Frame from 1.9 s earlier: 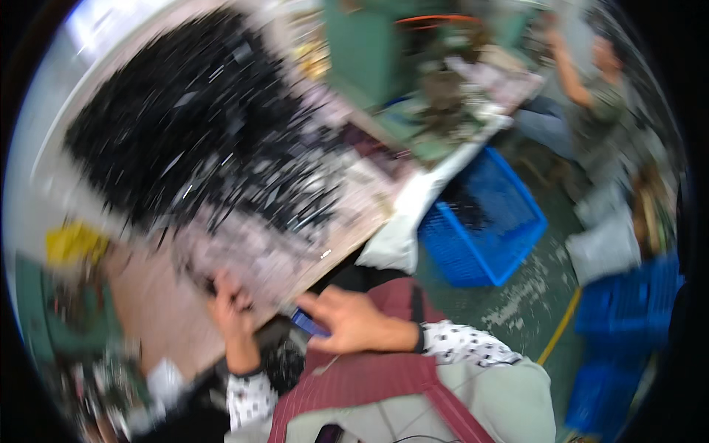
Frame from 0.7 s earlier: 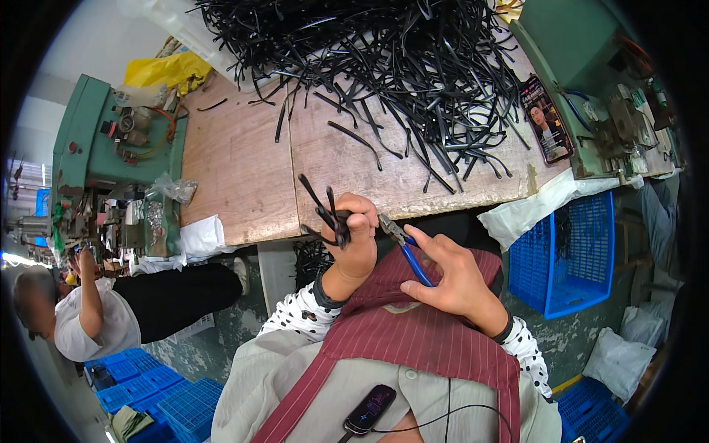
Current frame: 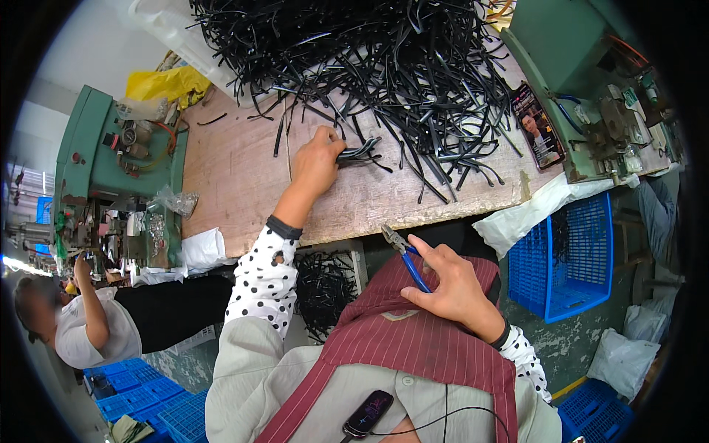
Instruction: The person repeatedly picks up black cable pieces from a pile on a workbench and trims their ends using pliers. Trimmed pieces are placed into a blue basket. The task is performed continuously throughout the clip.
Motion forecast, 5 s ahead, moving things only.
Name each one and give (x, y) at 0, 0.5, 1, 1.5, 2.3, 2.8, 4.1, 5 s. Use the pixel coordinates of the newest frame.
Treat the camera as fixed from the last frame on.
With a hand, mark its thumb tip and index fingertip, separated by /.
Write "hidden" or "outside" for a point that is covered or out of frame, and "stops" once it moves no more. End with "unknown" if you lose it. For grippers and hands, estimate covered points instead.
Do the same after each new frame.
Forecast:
bunch of black plastic strips: (349, 155) (339, 190) (345, 189) (308, 218) (351, 187) (414, 182) (340, 183) (321, 239)
left hand: (330, 160)/(341, 145) (335, 182)/(354, 195) (339, 179)/(357, 199) (314, 217)/(334, 213) (358, 196)/(352, 181) (398, 185)/(411, 176) (330, 178)/(353, 197) (336, 247)/(350, 228)

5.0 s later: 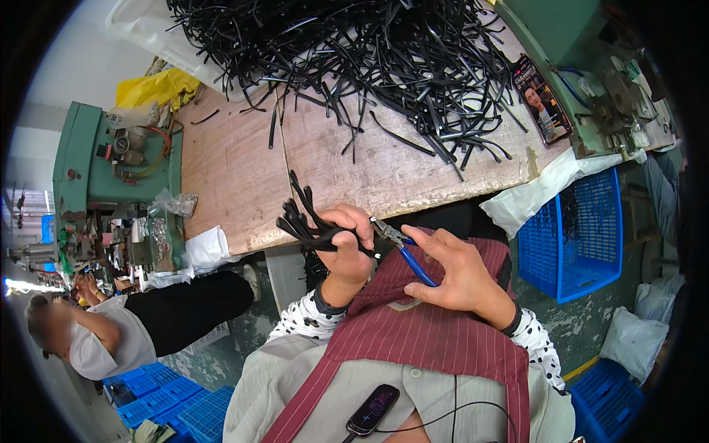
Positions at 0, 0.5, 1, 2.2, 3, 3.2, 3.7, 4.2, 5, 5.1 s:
blue-handled cutting pliers: (401, 243) (402, 246) (408, 243) (396, 241) (402, 240) (405, 237) (404, 245) (423, 168) (432, 193) (432, 195)
bunch of black plastic strips: (319, 231) (363, 149) (366, 150) (334, 177) (318, 228) (318, 193) (454, 89) (376, 109) (349, 126) (336, 122)
left hand: (334, 239)/(349, 218) (381, 162)/(374, 162) (367, 164)/(356, 159) (342, 176)/(360, 180) (347, 213)/(343, 203) (338, 183)/(341, 173) (440, 92)/(439, 83) (361, 121)/(365, 111) (337, 141)/(337, 123) (335, 138)/(327, 123)
right hand: (411, 290)/(408, 226) (408, 289)/(407, 230) (412, 283)/(415, 226) (419, 273)/(407, 218) (413, 285)/(407, 224) (413, 281)/(409, 224) (411, 280)/(411, 226) (432, 201)/(435, 157) (434, 232)/(443, 179) (433, 237)/(442, 183)

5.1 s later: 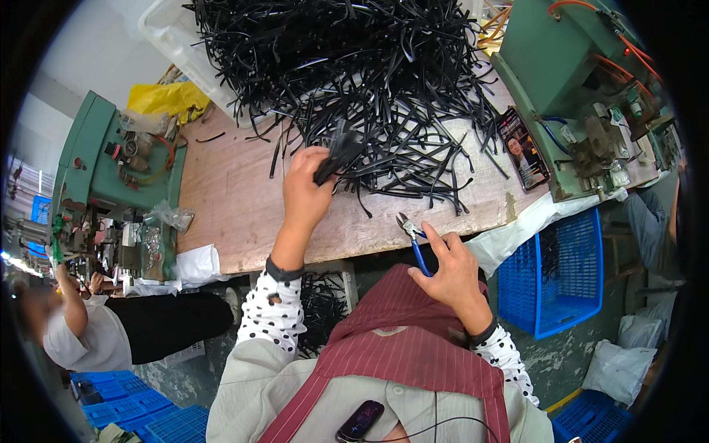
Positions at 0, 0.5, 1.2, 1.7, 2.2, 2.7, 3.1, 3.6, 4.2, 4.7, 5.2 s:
blue-handled cutting pliers: (414, 235) (384, 262) (376, 278) (382, 271) (383, 274) (375, 277) (421, 255) (414, 248) (393, 257) (381, 268) (384, 266)
bunch of black plastic strips: (333, 162) (304, 207) (320, 222) (308, 258) (290, 255) hidden hidden hidden hidden hidden hidden
bunch of black plastic strips: hidden hidden hidden hidden hidden hidden hidden (363, 227) (335, 210) (340, 212) (315, 256)
left hand: (331, 176)/(325, 162) (291, 203)/(314, 218) (307, 220)/(331, 241) (330, 268)/(335, 250) (296, 248)/(309, 252) (323, 237)/(317, 223) (364, 167)/(362, 161) (360, 229)/(366, 217) (329, 200)/(345, 212) (326, 200)/(344, 220) (327, 253)/(344, 244)
right hand: (413, 272)/(424, 224) (396, 297)/(392, 246) (401, 302)/(384, 259) (392, 313)/(386, 257) (391, 313)/(386, 262) (384, 317)/(380, 265) (416, 295)/(428, 244) (411, 288)/(423, 236) (396, 296)/(401, 241) (400, 299)/(391, 250) (392, 309)/(390, 252)

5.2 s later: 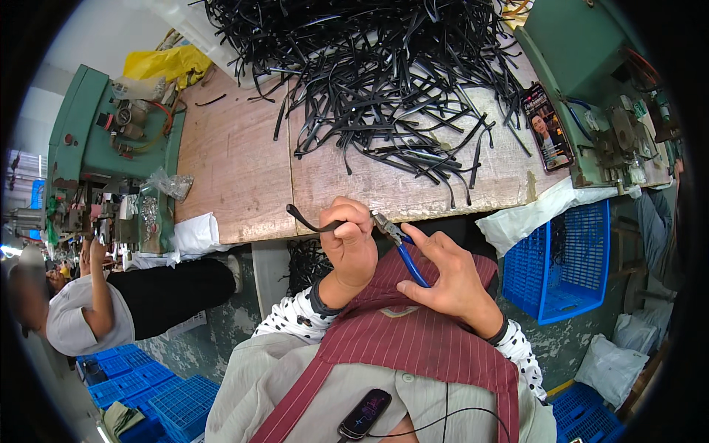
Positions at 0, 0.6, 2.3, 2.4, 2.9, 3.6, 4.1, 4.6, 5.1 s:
blue-handled cutting pliers: (399, 239) (405, 252) (396, 243) (397, 243) (396, 243) (402, 245) (407, 238) (417, 237) (393, 247)
bunch of black plastic strips: (325, 227) hidden (332, 186) (331, 187) (318, 207) (335, 110) (322, 177) (354, 160) (334, 173)
left hand: (339, 224)/(357, 214) (374, 130)/(368, 119) (341, 186)/(361, 197) (336, 189)/(357, 198) (336, 209)/(354, 209) (344, 122)/(337, 119) (342, 172)/(339, 177) (364, 165)/(348, 171) (339, 171)/(357, 190)
right hand: (405, 287)/(406, 225) (400, 285)/(410, 231) (410, 279)/(407, 227) (409, 279)/(407, 228) (399, 287)/(403, 229) (405, 291)/(412, 234) (407, 286)/(417, 227) (414, 284)/(426, 226) (405, 284)/(407, 229)

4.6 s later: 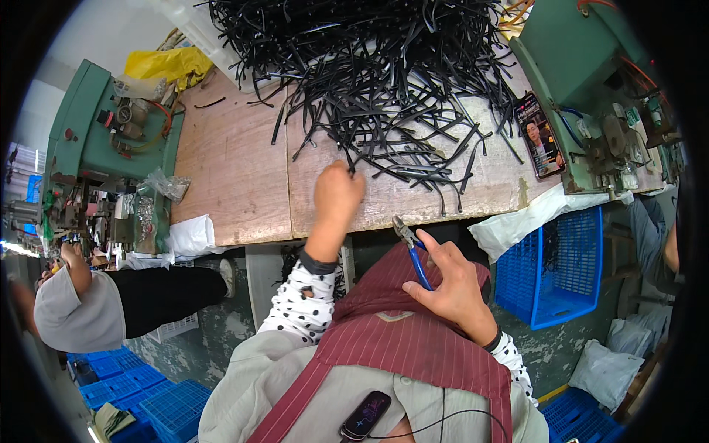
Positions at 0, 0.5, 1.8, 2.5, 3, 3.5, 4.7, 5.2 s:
blue-handled cutting pliers: (411, 241) (388, 251) (394, 251) (408, 267) (402, 260) (387, 265) (387, 247) (385, 243)
bunch of black plastic strips: (350, 166) (332, 178) (321, 188) (391, 141) (319, 177) (292, 163) (340, 181) (309, 204)
left hand: (360, 171)/(344, 177) (337, 176)/(354, 194) (334, 178)/(347, 174) (386, 146)/(390, 131) (334, 173)/(325, 167) (304, 163)/(312, 163) (351, 180)/(362, 199) (320, 191)/(339, 204)
right hand: (408, 288)/(420, 231) (400, 288)/(402, 232) (395, 296)/(402, 238) (408, 307)/(419, 248) (400, 302)/(410, 242) (390, 305)/(395, 246) (404, 281)/(401, 228) (398, 280)/(396, 228)

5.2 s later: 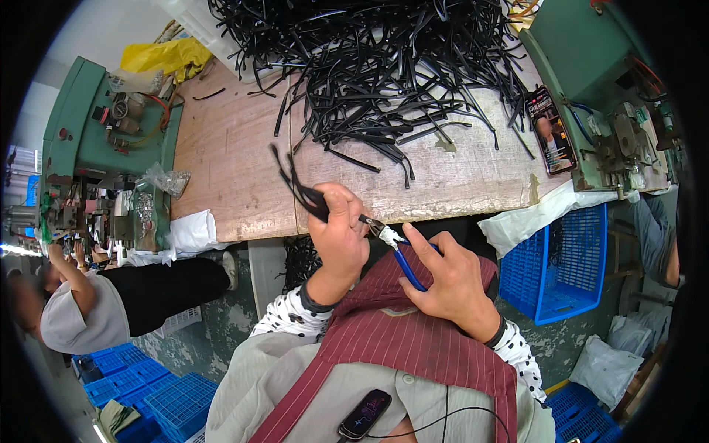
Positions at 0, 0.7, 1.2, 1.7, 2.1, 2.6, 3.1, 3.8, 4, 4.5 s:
blue-handled cutting pliers: (394, 241) (400, 240) (405, 241) (402, 241) (394, 247) (390, 253) (394, 241) (402, 242) (408, 242) (407, 256)
bunch of black plastic strips: (315, 202) (324, 178) (339, 130) (347, 187) (334, 177) (342, 179) (314, 237) (364, 136) (364, 132) (366, 165)
left hand: (327, 187)/(347, 200) (340, 167)/(354, 165) (345, 130)/(344, 123) (348, 189)/(345, 174) (341, 168)/(363, 177) (355, 175)/(371, 185) (333, 222)/(340, 214) (356, 143)/(355, 126) (360, 143)/(353, 130) (364, 171)/(356, 152)
right hand: (407, 279)/(406, 225) (403, 285)/(411, 227) (405, 288)/(417, 229) (403, 288)/(413, 229) (410, 284)/(406, 231) (410, 288)/(403, 234) (401, 289)/(406, 226) (405, 288)/(412, 231) (409, 289)/(418, 230) (402, 290)/(416, 236)

